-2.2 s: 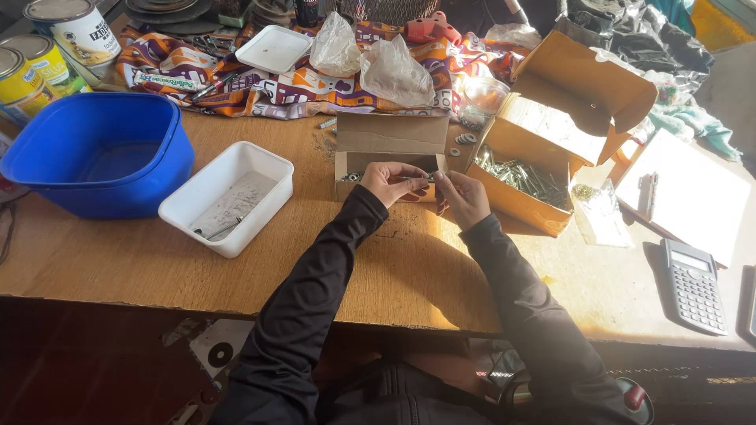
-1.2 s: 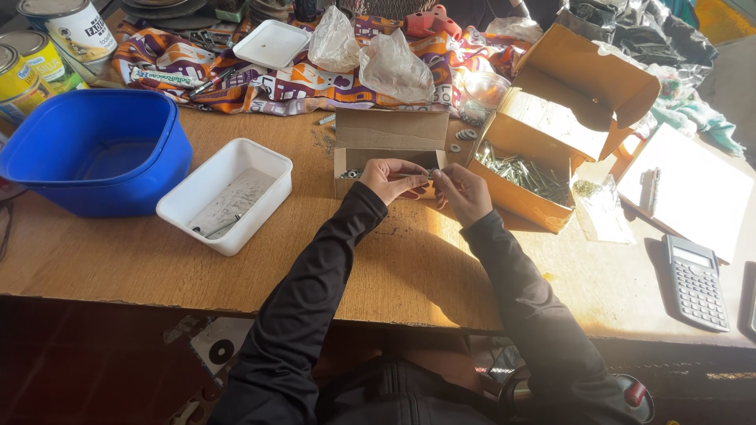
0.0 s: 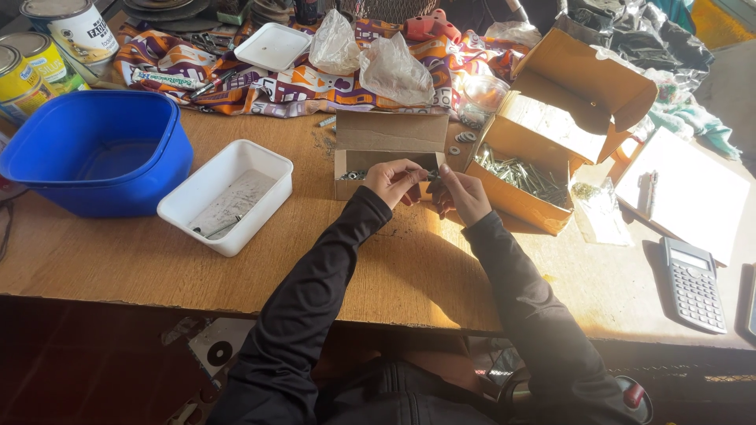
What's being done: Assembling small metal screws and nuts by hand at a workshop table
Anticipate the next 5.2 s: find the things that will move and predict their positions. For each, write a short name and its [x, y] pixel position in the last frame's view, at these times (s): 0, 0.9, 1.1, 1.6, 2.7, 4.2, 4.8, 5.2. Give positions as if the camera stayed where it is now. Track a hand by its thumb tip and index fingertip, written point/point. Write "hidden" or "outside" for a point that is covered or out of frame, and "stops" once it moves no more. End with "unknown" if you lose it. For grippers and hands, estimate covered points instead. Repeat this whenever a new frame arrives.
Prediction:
left hand: [427, 172]/[427, 177] [425, 169]/[417, 196] [427, 171]/[422, 189] [418, 164]/[409, 195] [430, 177]/[426, 184] [427, 178]/[424, 182] [422, 165]/[411, 198] [424, 168]/[414, 194]
right hand: [440, 166]/[430, 193] [426, 180]/[427, 174] [431, 179]/[429, 177] [425, 182]/[426, 176] [432, 177]/[430, 177] [435, 172]/[428, 176] [431, 176]/[425, 181] [434, 173]/[431, 178]

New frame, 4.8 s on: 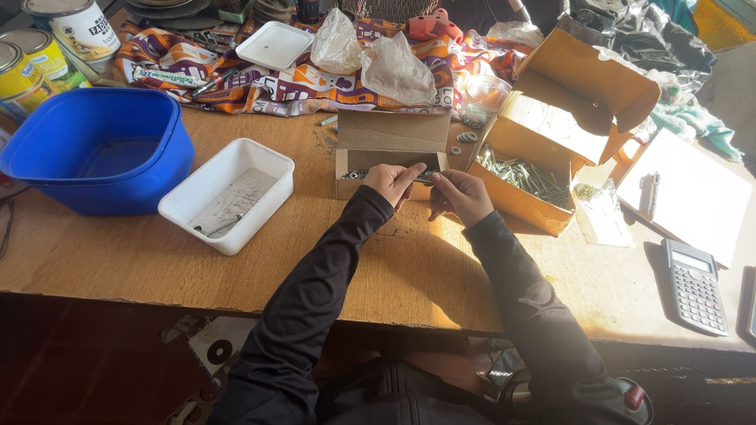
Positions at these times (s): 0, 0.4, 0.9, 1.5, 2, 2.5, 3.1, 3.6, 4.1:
left hand: [423, 166]/[411, 199] [425, 169]/[415, 194] [428, 179]/[422, 179] [423, 167]/[411, 198] [424, 167]/[413, 197] [430, 175]/[423, 184] [423, 164]/[412, 197] [428, 170]/[421, 205] [420, 161]/[414, 200]

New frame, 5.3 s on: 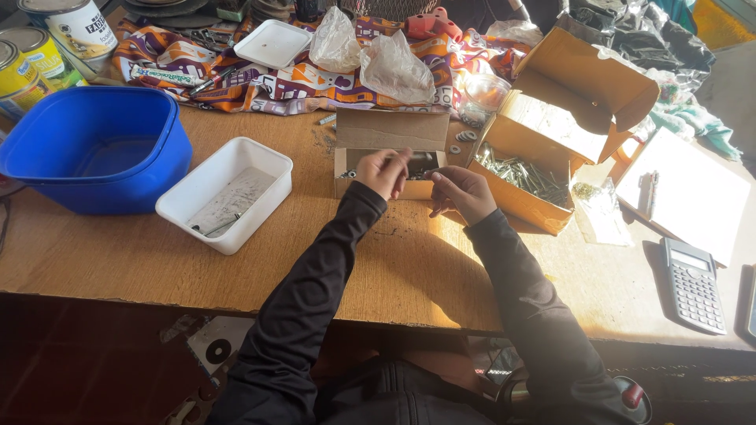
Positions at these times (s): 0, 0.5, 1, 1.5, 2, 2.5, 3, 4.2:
metal screw fitted with a washer: [413, 159] [380, 157] [277, 126] hidden hidden hidden hidden hidden
long metal screw: hidden hidden hidden hidden hidden hidden [511, 156] [427, 170]
left hand: [409, 151]/[409, 176] [376, 152]/[371, 167] [267, 138]/[266, 142] [289, 172]/[278, 165] [377, 165]/[377, 162] [385, 174]/[389, 177] [405, 163]/[403, 152] [408, 169]/[407, 156]
right hand: [432, 176]/[428, 176] [443, 168]/[435, 170] [455, 160]/[448, 164] [493, 150]/[497, 146] [506, 192]/[514, 172] [515, 190]/[506, 182] [510, 147]/[507, 140] [443, 175]/[445, 168]

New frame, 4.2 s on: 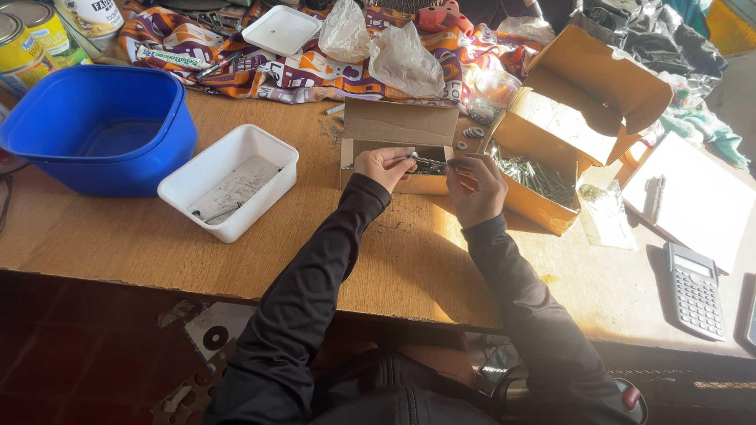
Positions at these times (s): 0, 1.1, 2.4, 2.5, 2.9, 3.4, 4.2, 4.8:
right hand: [449, 168]/[451, 161] [459, 158]/[460, 151] [456, 158]/[445, 174] [448, 167]/[448, 157] [449, 167]/[451, 158] [452, 162]/[444, 171] [455, 159]/[445, 179] [443, 168]/[444, 164]

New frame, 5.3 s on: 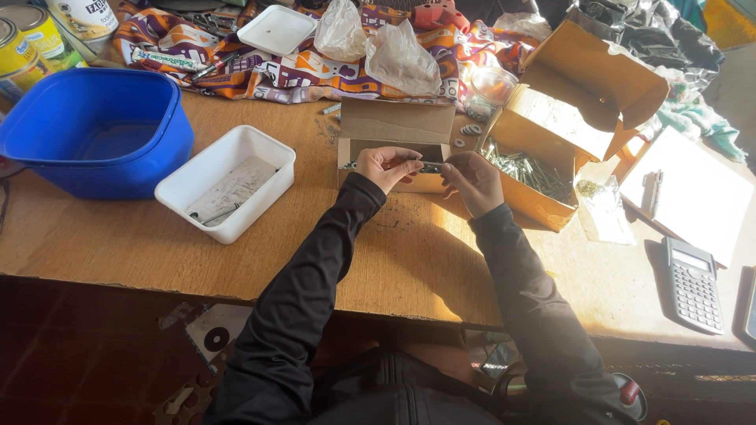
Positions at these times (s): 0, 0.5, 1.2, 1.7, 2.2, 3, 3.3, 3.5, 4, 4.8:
right hand: [442, 165]/[443, 164] [445, 164]/[441, 177] [448, 160]/[442, 175] [452, 157]/[445, 183] [442, 166]/[443, 167] [446, 161]/[442, 187] [445, 161]/[440, 181] [440, 168]/[440, 169] [446, 163]/[441, 177] [447, 162]/[441, 185]

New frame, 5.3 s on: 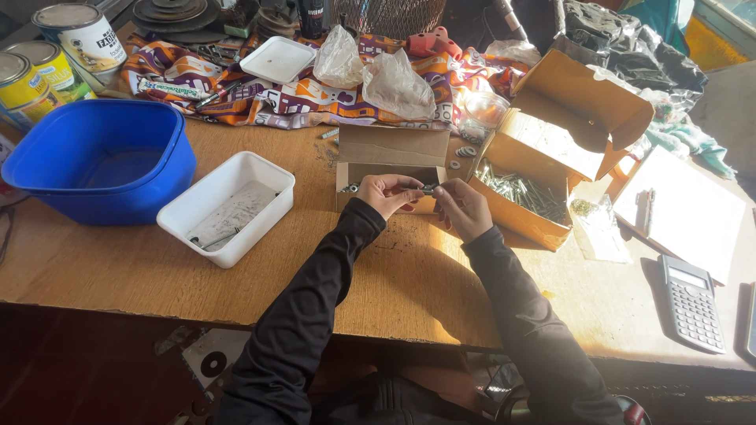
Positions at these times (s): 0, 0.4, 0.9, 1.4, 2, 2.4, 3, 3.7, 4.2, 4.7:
left hand: [423, 194]/[420, 183] [427, 206]/[428, 190] [422, 199]/[420, 185] [418, 188]/[416, 184] [423, 190]/[418, 199] [425, 192]/[417, 202] stops
right hand: [436, 190]/[433, 196] [439, 182]/[456, 218] [434, 188]/[429, 193] [438, 184]/[435, 184] [428, 190]/[424, 202] [429, 190]/[421, 202] [424, 200]/[427, 194] [431, 189]/[421, 201] [428, 193]/[424, 195] [426, 197]/[425, 195]

